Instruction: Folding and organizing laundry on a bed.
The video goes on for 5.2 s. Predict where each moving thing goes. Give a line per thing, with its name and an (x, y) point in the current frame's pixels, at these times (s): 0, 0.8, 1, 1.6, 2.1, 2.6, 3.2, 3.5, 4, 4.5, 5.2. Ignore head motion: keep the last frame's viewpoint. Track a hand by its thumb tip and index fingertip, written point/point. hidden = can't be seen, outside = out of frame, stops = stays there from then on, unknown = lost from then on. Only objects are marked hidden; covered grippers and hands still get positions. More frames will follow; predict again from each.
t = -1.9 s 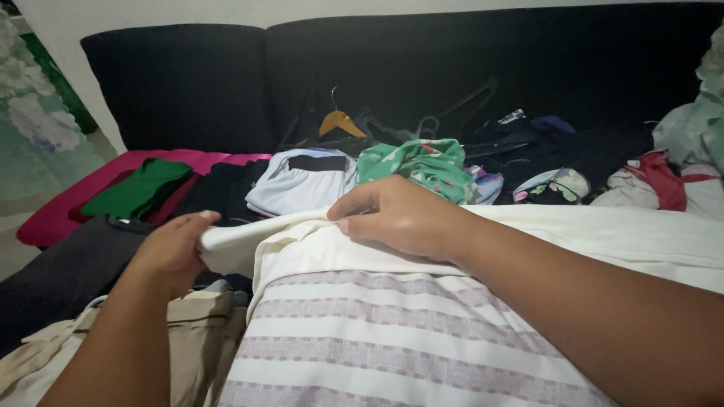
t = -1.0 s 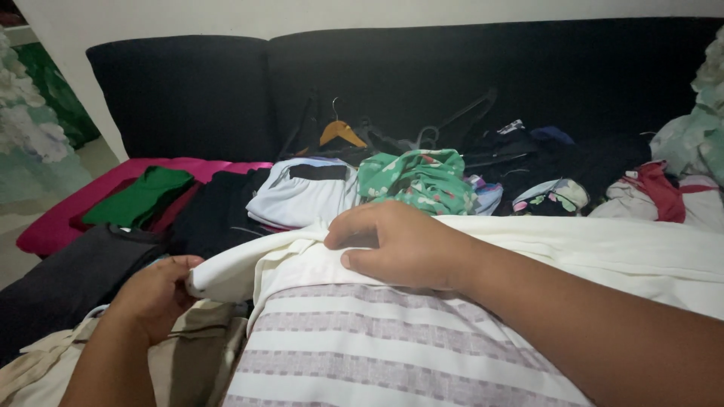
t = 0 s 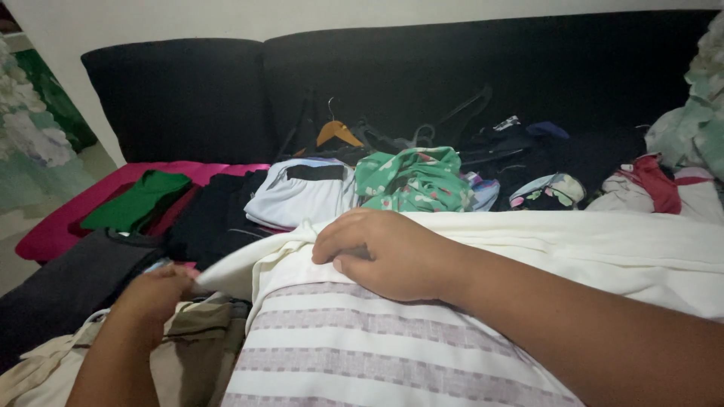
white trousers: (486, 235) (468, 254) (479, 255) (566, 265) (582, 260) (493, 236) (469, 240) (473, 240) (466, 238) (471, 237) (538, 250)
left hand: (190, 275)/(197, 270) (345, 212)/(336, 209) (370, 207)/(359, 207) (574, 277)/(557, 232) (592, 251)/(577, 252) (622, 269)/(608, 264) (628, 269)/(616, 265) (630, 273)/(613, 269) (632, 271)/(617, 268) (643, 288)/(625, 256) (571, 168)/(564, 169)
right hand: (339, 267)/(317, 263) (477, 204)/(475, 188) (557, 205)/(556, 191) (702, 246)/outside outside (677, 208)/(681, 212) (654, 223)/(649, 217) (656, 223)/(677, 224) (679, 211)/(693, 217) (697, 232)/outside (718, 163)/(696, 176)

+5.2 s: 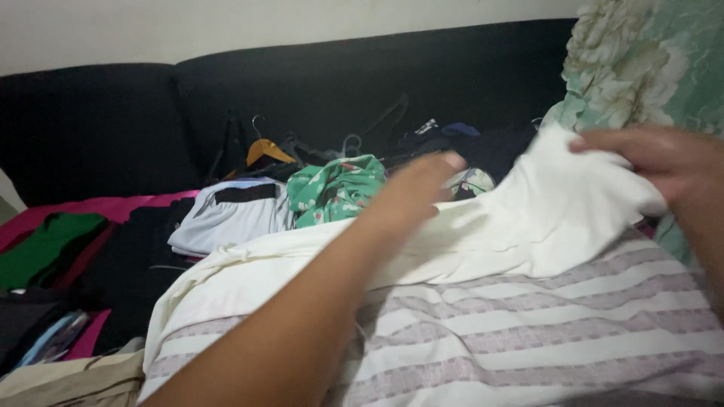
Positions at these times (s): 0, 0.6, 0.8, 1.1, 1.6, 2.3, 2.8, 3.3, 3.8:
white trousers: (452, 240) (400, 239) (385, 238) (376, 243) (405, 216) (457, 229) (493, 253) (480, 254) (367, 245)
left hand: (450, 162)/(452, 164) (378, 197)/(386, 201) (354, 205)/(362, 209) (346, 207)/(347, 205) (371, 217)/(380, 195) (583, 187)/(534, 163) (335, 271)/(351, 260) (295, 141)/(290, 148) (282, 157)/(317, 177)
right hand: (568, 149)/(560, 161) (471, 181)/(474, 187) (460, 202)/(466, 216) (455, 204)/(444, 217) (509, 147)/(483, 152) unknown

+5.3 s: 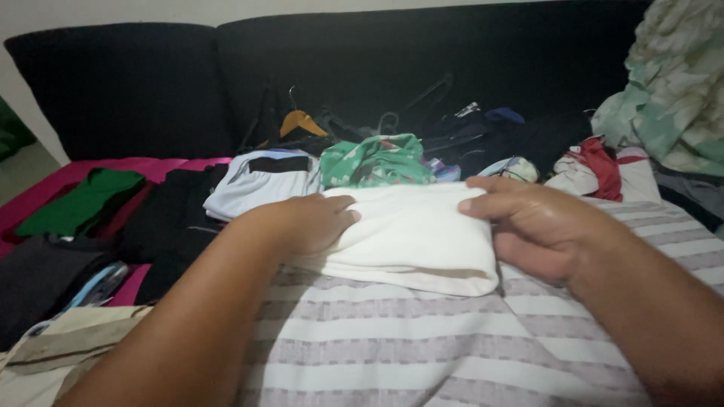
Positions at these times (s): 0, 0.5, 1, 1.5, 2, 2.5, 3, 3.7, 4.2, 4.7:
white trousers: (402, 237) (399, 178) (320, 183) (235, 161) (84, 257) outside outside outside outside outside
left hand: (354, 218)/(349, 200) (374, 155)/(391, 174) (336, 121)/(369, 110) (120, 170)/(184, 154) outside/(3, 253) outside outside outside outside outside
right hand: (466, 203)/(473, 187) (402, 103)/(400, 50) (321, 104)/(310, 55) (341, 103)/(310, 117) (160, 186)/(157, 202) (68, 246)/(55, 258) outside outside outside outside

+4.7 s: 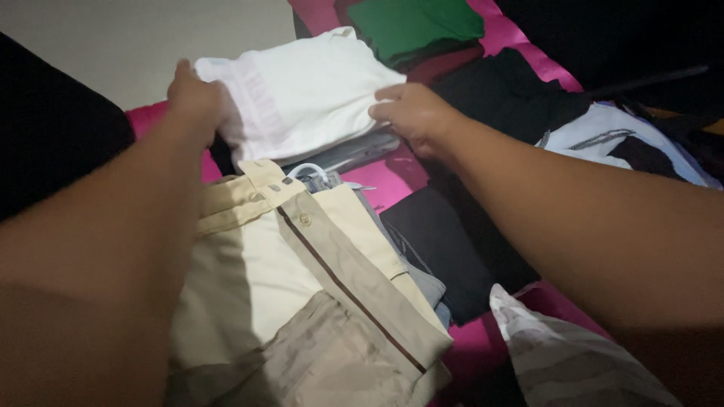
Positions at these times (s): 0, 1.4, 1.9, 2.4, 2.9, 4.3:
white trousers: (300, 96) outside stops
left hand: (236, 101)/(210, 68) outside outside outside outside outside
right hand: (371, 111)/(370, 95) outside outside outside outside outside

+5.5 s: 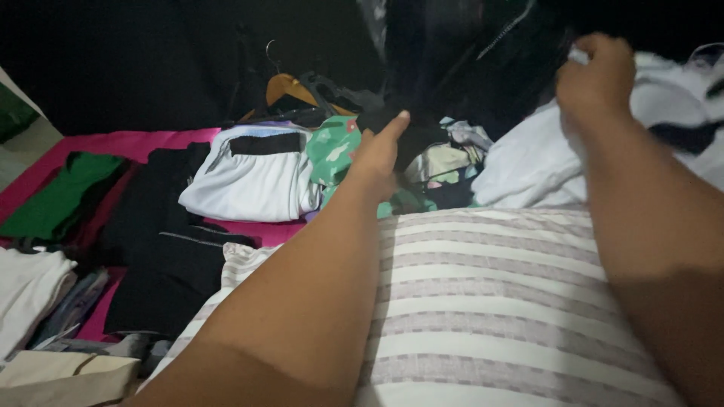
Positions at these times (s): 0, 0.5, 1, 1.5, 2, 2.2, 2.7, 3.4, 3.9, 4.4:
dark navy garment: (436, 45) (424, 113) (419, 113) (437, 129) (451, 137) (444, 144) (452, 148) (472, 114) (451, 145) (417, 114)
black garment with gray stitching: (498, 51) (477, 135) (478, 130) (487, 179) (461, 192) (461, 192) (461, 192) (461, 192) hidden hidden
left hand: (407, 116)/(366, 131) (433, 135)/(392, 98) (424, 136)/(399, 124) (439, 172)/(446, 149) (423, 155)/(420, 118) (425, 180)/(430, 167) (415, 162)/(414, 153) (433, 133)/(423, 118) (397, 161)/(406, 163) (392, 110)/(377, 104)
right hand: (566, 67)/(579, 40) (523, 166)/(521, 163) (523, 100)/(521, 85) (499, 116)/(494, 115) (468, 178)/(462, 179) (470, 152)/(463, 144) (482, 167)/(485, 139) (537, 61)/(550, 44) (498, 110)/(542, 93) (411, 176)/(391, 170)

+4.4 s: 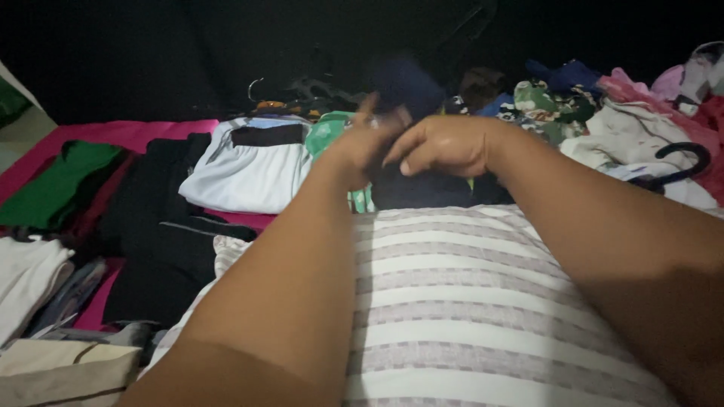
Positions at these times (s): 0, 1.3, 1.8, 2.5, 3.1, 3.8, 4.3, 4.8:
black shorts with white flowers: hidden (433, 72) (428, 116) (455, 138) (463, 152) (475, 142) (463, 139) (467, 159)
wooden hanger: hidden hidden (474, 58) (490, 76) (489, 91) (518, 67) (549, 61) (536, 37)
dark navy garment: (413, 107) (384, 190) (384, 190) (384, 190) (384, 190) (384, 190) (384, 190) hidden
left hand: (387, 104)/(372, 99) (359, 63)/(348, 61) (368, 92)/(367, 82) (358, 104)/(319, 59) (425, 118)/(417, 86) (361, 111)/(353, 103) (329, 99)/(333, 92) (395, 142)/(398, 130)
right hand: (406, 173)/(386, 167) (496, 118)/(494, 104) (502, 105)/(504, 74) (490, 63)/(513, 49) (507, 0)/(490, 35) (508, 54)/(508, 46) (568, 32)/(565, 29) outside

